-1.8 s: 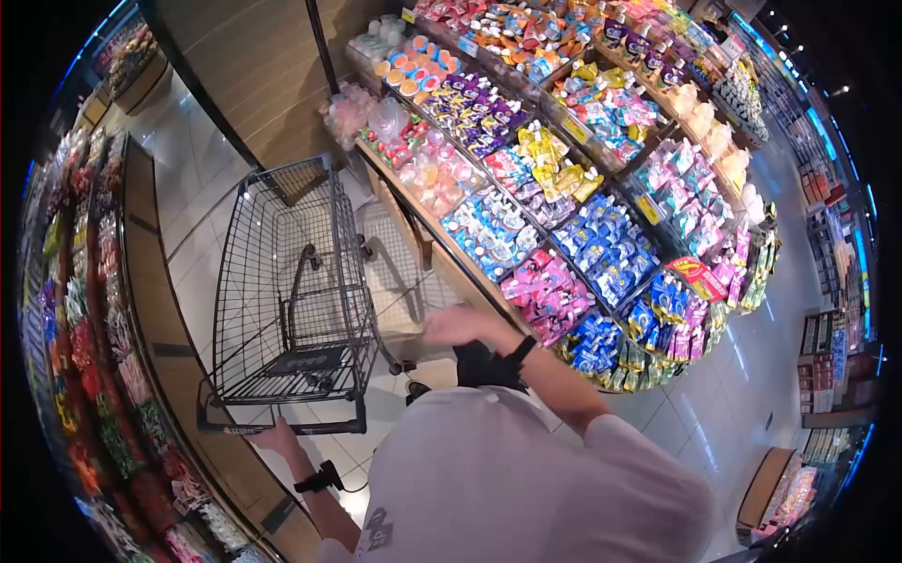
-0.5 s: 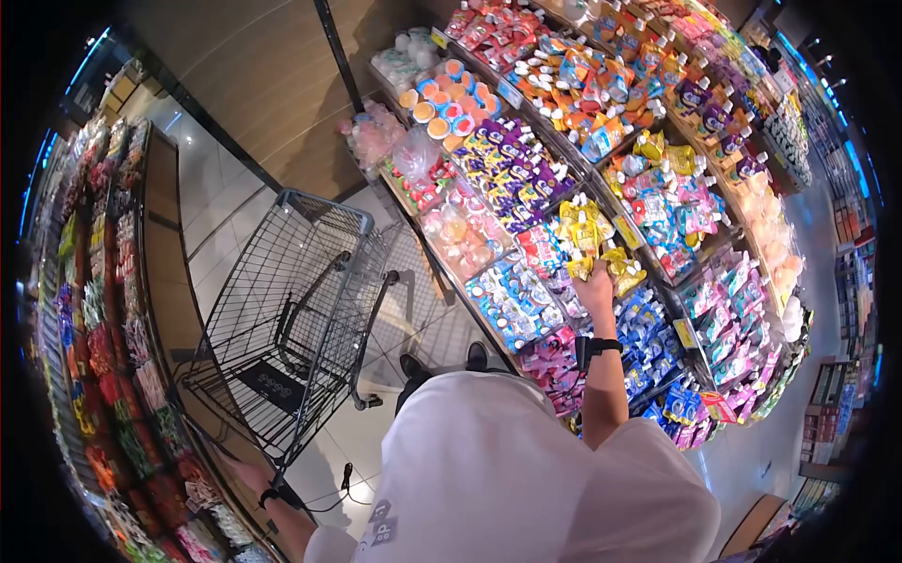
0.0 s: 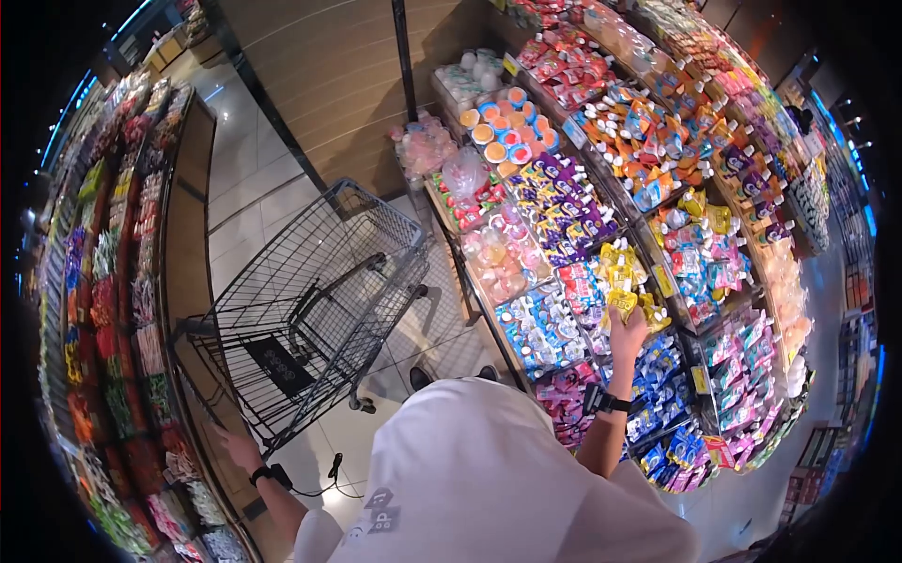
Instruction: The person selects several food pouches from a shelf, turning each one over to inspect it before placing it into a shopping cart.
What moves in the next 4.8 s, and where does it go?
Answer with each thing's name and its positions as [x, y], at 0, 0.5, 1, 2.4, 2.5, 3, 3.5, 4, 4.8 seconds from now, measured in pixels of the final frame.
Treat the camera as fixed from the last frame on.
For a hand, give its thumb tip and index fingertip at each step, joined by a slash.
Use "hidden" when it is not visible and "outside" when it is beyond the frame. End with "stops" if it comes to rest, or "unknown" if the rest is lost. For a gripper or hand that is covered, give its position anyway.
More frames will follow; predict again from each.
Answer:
yellow spouted food pouch: [622, 304] [515, 283] [411, 305] [327, 359] [328, 361] [337, 353] stops
left hand: [237, 441]/[209, 424] [257, 432]/[219, 426] [347, 360]/[343, 334] [316, 352]/[321, 354] [320, 358]/[322, 357] [310, 355]/[312, 358] [367, 346]/[362, 347] [364, 352]/[356, 353] [363, 353]/[358, 352]
right hand: [611, 308]/[619, 305] [498, 302]/[503, 279] [395, 345]/[384, 307] [509, 385]/[510, 378] [511, 386]/[511, 378] [504, 387]/[509, 375] [519, 400]/[525, 391] [600, 334]/[609, 331] [613, 293]/[631, 287]

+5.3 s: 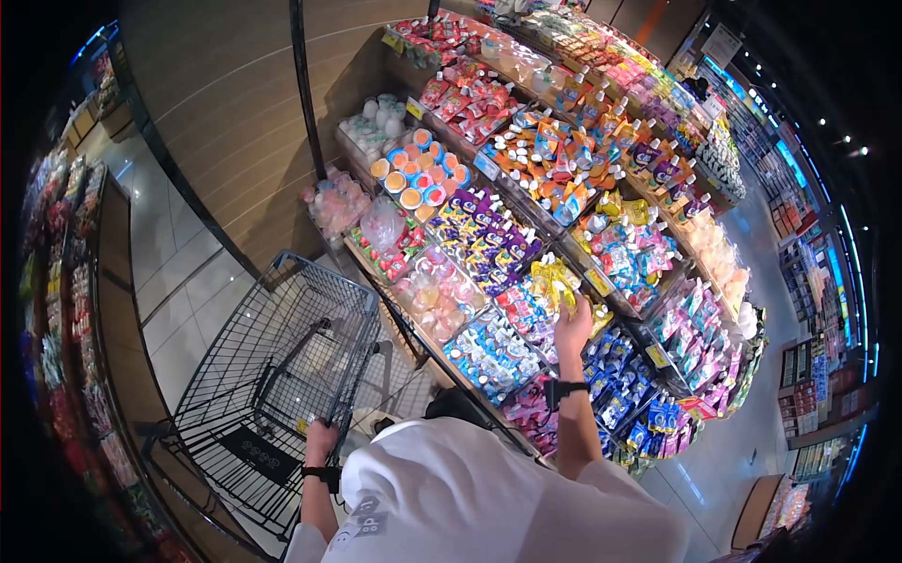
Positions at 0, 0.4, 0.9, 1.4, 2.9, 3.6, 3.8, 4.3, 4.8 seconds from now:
yellow spouted food pouch: [567, 298] [519, 349] [370, 408] [345, 434] [280, 446] [294, 429] stops
left hand: [335, 423]/[328, 424] [339, 408]/[328, 400] [362, 399]/[368, 399] [330, 409]/[346, 412] [298, 455]/[291, 439] [268, 429]/[274, 430] [285, 412]/[288, 413] [320, 410]/[321, 415] [319, 413]/[321, 414]
right hand: [566, 305]/[577, 297] [521, 349]/[513, 346] [371, 408]/[369, 401] [368, 452]/[358, 432] [471, 419]/[477, 423] [481, 425]/[480, 425] [493, 401]/[492, 401] [569, 343]/[578, 335] [559, 338]/[570, 327]

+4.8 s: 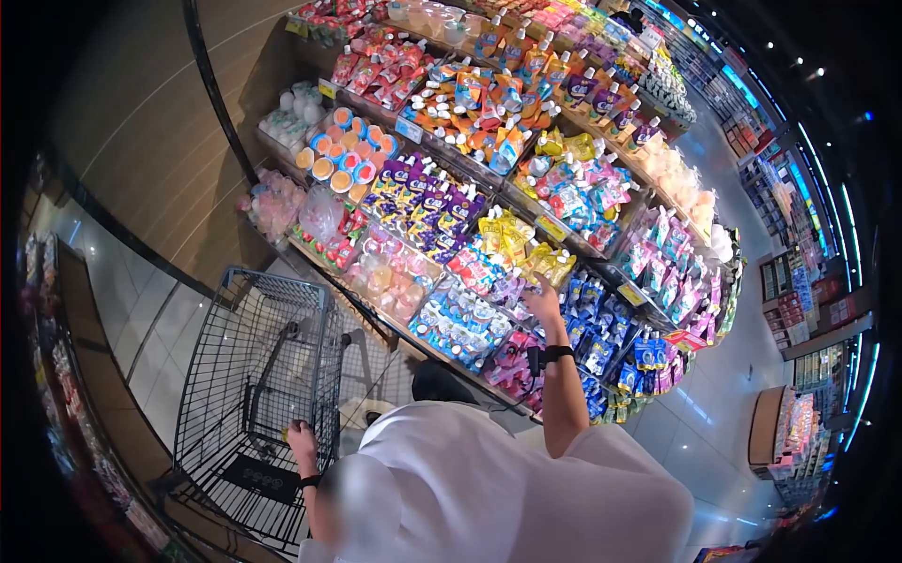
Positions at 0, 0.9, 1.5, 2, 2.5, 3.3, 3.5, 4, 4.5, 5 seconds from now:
black wire shopping cart: [265, 398] [265, 400] [249, 415] stops
yellow spouted food pouch: hidden [533, 284] [354, 352] [319, 395] [321, 395] [315, 396] [316, 398] [311, 404] stops
left hand: [302, 423]/[304, 424] [302, 421]/[302, 420] [328, 404]/[328, 381] [320, 414]/[306, 382] [303, 410]/[297, 383] [272, 405]/[299, 386] [278, 404]/[296, 393] [282, 403]/[285, 395] [283, 403]/[287, 398] [270, 398]/[282, 390]
right hand: [524, 293]/[533, 278] [522, 290]/[530, 282] [373, 380]/[373, 361] [335, 439]/[332, 419] [331, 437]/[340, 425] [325, 438]/[332, 425] [323, 441]/[330, 422] [319, 446]/[333, 426] [316, 439]/[330, 426] [316, 414]/[325, 419]

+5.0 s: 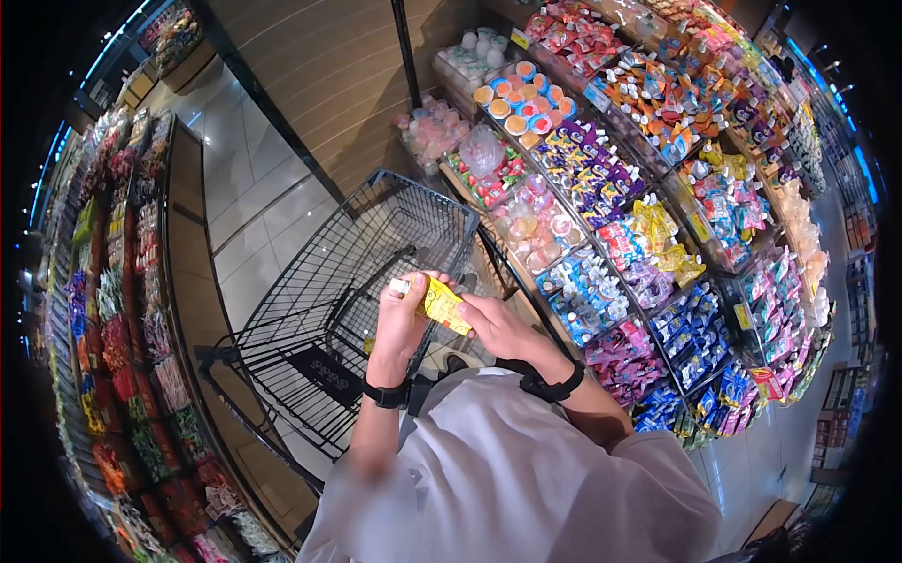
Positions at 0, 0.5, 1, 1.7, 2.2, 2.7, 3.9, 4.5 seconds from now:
black wire shopping cart: [355, 301] [355, 301] [355, 301] [355, 301] [355, 301] [376, 299] [372, 297] [357, 304]
yellow spouted food pouch: [443, 304] [413, 273] [352, 305] [362, 328] stops
left hand: [421, 275]/[436, 272] [434, 284]/[440, 276] [361, 313]/[358, 308] [351, 347]/[356, 351] [407, 322]/[406, 330] [418, 320]/[415, 332] [415, 321]/[412, 336] [419, 318]/[408, 316]
right hand: [462, 306]/[463, 317] [447, 334]/[444, 281] [529, 312]/[531, 292] [543, 318]/[542, 302] [615, 297]/[621, 288] [669, 288]/[680, 284] [680, 277]/[678, 276] [683, 292]/[677, 272]

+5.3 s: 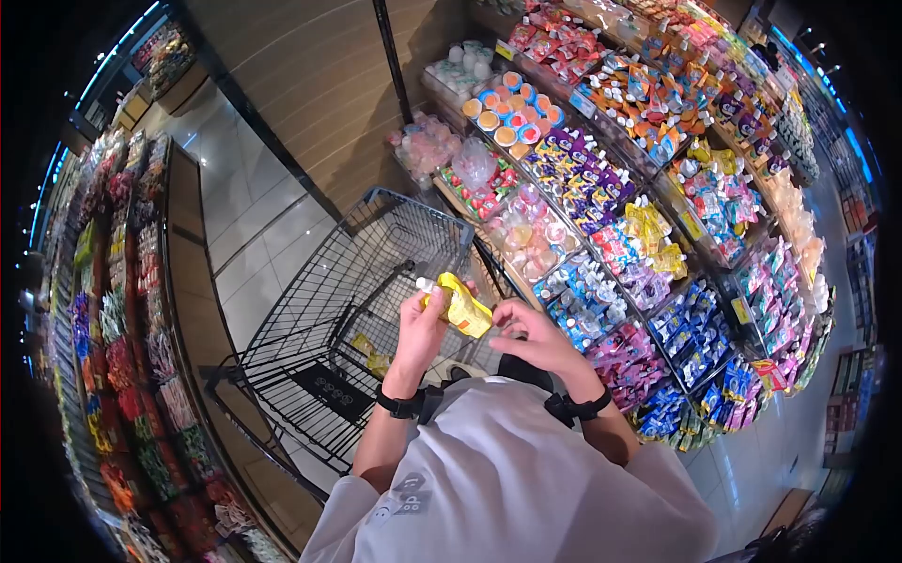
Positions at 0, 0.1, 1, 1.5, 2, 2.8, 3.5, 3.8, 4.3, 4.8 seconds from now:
yellow spouted food pouch: [461, 305] [468, 314] [484, 326] [478, 337] [468, 340] [461, 338] [404, 316] [349, 343] [361, 360] [361, 360]
left hand: [440, 288]/[461, 281] [446, 292]/[470, 291] [466, 311]/[489, 318] [471, 310]/[495, 308] [458, 309]/[474, 310] [445, 315]/[456, 316] [375, 309]/[408, 300] [330, 336]/[345, 333] [332, 372]/[340, 377] [367, 347]/[372, 352]
right hand: [495, 345]/[487, 321] [485, 350]/[485, 318] [485, 359]/[483, 350] [484, 369]/[485, 358] [472, 364]/[480, 368] [465, 359]/[472, 363] [421, 328]/[421, 326] [453, 333]/[449, 332] [509, 326]/[504, 328] [553, 309]/[546, 309]

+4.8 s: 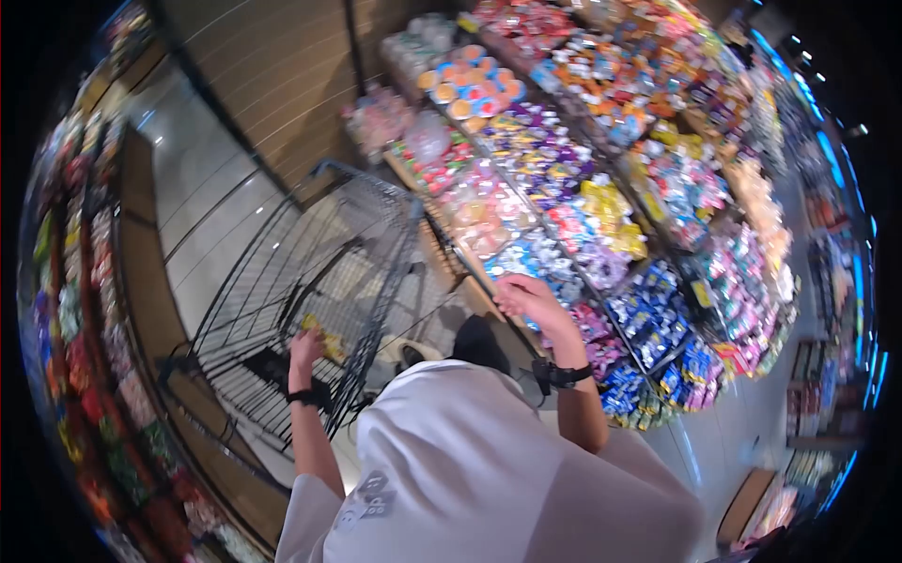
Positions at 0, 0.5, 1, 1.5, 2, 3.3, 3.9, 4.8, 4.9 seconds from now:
black wire shopping cart: [310, 300] [323, 289] [319, 291] [321, 288] [318, 288] [281, 324] stops
yellow spouted food pouch: hidden hidden hidden [624, 243] [629, 238] [395, 310] stops
left hand: [315, 329]/[320, 334] [358, 315]/[359, 333] [351, 321]/[354, 337] [352, 323]/[354, 334] [351, 323]/[353, 339] [379, 311]/[383, 313] [382, 305]/[391, 298] [373, 296]/[395, 298] [374, 299]/[395, 302]
right hand: [506, 288]/[499, 287] [606, 264]/[612, 262] [616, 248]/[621, 240] [615, 243]/[622, 236] [623, 234]/[623, 231] [414, 324]/[413, 310] [409, 332]/[403, 324] [401, 327]/[398, 322] [401, 326]/[398, 322]

